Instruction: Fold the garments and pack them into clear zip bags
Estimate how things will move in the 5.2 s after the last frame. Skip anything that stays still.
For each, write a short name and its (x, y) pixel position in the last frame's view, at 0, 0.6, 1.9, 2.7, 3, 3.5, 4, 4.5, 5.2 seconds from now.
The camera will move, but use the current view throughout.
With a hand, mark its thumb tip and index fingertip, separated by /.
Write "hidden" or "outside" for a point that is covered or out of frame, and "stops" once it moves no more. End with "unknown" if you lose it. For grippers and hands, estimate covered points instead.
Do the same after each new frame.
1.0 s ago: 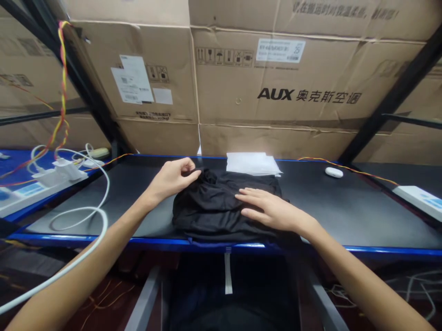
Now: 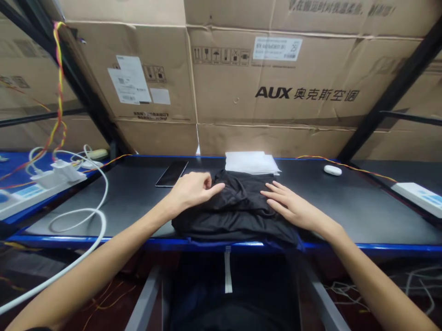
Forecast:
black garment: (243, 191) (246, 188) (254, 203) (256, 202) (255, 202) (256, 199) (251, 189) (234, 195) (233, 189)
clear zip bag: (250, 162) (250, 162) (250, 162) (246, 164) (234, 172) (231, 172) (229, 172) (233, 172) (234, 171)
left hand: (224, 187)/(210, 193) (227, 185)/(222, 180) (224, 204)/(225, 187) (232, 179)/(235, 171) (226, 187)/(226, 189) (223, 185)/(223, 186) (222, 187)/(224, 184) (220, 186)/(228, 182) (219, 181)/(219, 182)
right hand: (268, 203)/(260, 194) (273, 202)/(264, 190) (258, 216)/(245, 194) (263, 222)/(246, 193) (264, 210)/(247, 193) (261, 206)/(249, 193) (257, 197)/(247, 185) (240, 207)/(225, 192) (237, 199)/(225, 187)

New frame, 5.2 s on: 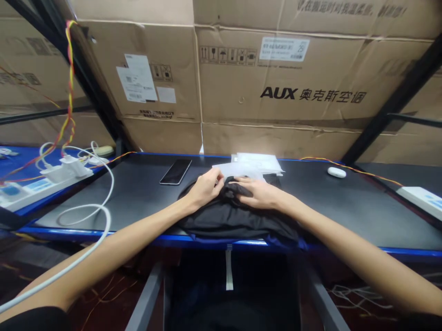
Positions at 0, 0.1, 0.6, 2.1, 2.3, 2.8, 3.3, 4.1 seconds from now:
black garment: (236, 188) (235, 187) (230, 180) hidden (232, 180) (232, 179) (234, 179) (237, 177)
left hand: (223, 180)/(222, 181) (223, 181)/(223, 182) (223, 183)/(224, 181) (221, 184)/(223, 184) (217, 179)/(223, 178) (213, 179)/(225, 175) (251, 189)/(250, 187) (228, 186)/(227, 190)
right hand: (240, 198)/(228, 186) (237, 192)/(229, 185) (232, 183)/(235, 179) unknown

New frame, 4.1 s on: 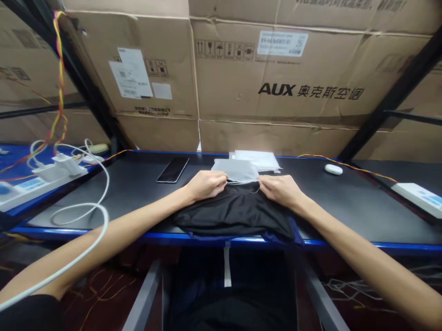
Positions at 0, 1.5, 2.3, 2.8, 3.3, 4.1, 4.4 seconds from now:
black garment: (235, 175) (239, 176) (216, 164) (209, 165) stops
clear zip bag: (235, 171) (241, 169) (213, 157) stops
left hand: (225, 183)/(225, 187) (221, 179)/(232, 169) (209, 164)/(213, 159) (231, 195)/(234, 178) (232, 193)/(234, 178) (226, 171)/(227, 167) (225, 171)/(230, 166)
right hand: (261, 183)/(258, 183) (263, 183)/(255, 182) (252, 193)/(247, 186) (248, 202)/(241, 184) (248, 202)/(242, 186) (264, 175)/(260, 175) (264, 175)/(261, 177)

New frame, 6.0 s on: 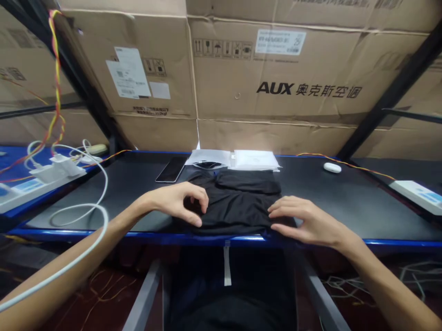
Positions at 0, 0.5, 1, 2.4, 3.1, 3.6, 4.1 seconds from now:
black garment: (236, 202) (237, 191) (234, 190) (248, 192) (250, 189) (268, 199) (257, 195)
left hand: (201, 226)/(203, 215) (207, 184)/(207, 184) (201, 183)/(199, 175) (237, 194)/(235, 186) (236, 176)/(230, 176) (273, 217)/(272, 193) (226, 202)/(226, 184)
right hand: (274, 227)/(269, 221) (275, 193)/(272, 195) (264, 193)/(262, 189) (269, 195)/(261, 185) (280, 194)/(271, 182) (289, 198)/(281, 190) (260, 202)/(250, 185)

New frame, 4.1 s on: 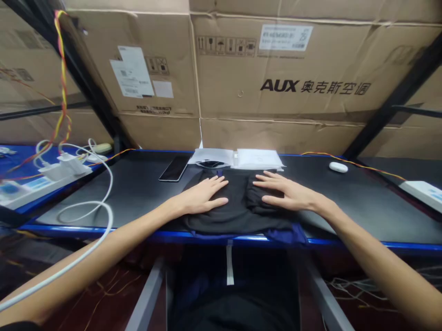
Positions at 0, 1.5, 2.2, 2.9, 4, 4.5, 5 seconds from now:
black garment: (261, 194) (263, 199) (264, 191) (247, 189) (242, 182) (238, 180) (238, 179)
clear zip bag: (259, 159) (247, 169) (236, 166) (243, 167) stops
left hand: (229, 201)/(229, 183) (230, 188)/(242, 185) (234, 180)/(230, 186) (231, 180)/(237, 179) (227, 178)/(230, 178) (228, 181)/(234, 181) (227, 182)/(233, 182)
right hand: (264, 201)/(253, 184) (269, 213)/(252, 189) (275, 197)/(259, 186) (251, 193)/(235, 187) (249, 192)/(240, 182) (240, 179)/(238, 177) unknown

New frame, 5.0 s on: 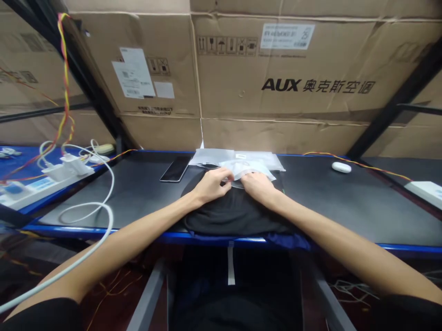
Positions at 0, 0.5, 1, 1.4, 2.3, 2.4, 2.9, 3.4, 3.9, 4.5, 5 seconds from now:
black garment: (239, 179) (240, 177) (240, 176) (235, 171) (242, 174) (241, 173) (244, 176) (228, 151) (215, 154) (210, 156) (210, 156)
clear zip bag: (244, 169) (242, 170) (241, 171) (237, 168) (243, 170) (241, 169) (247, 170) (228, 146) (214, 150) stops
left hand: (228, 182)/(234, 183) (220, 176)/(230, 177) (220, 179)/(228, 177) (255, 186)/(254, 186) (219, 175)/(217, 177) (214, 173)/(211, 176) (229, 179)/(244, 166) (215, 155)/(230, 146) (220, 160)/(219, 150) (232, 202)/(241, 182) (232, 201)/(241, 183)

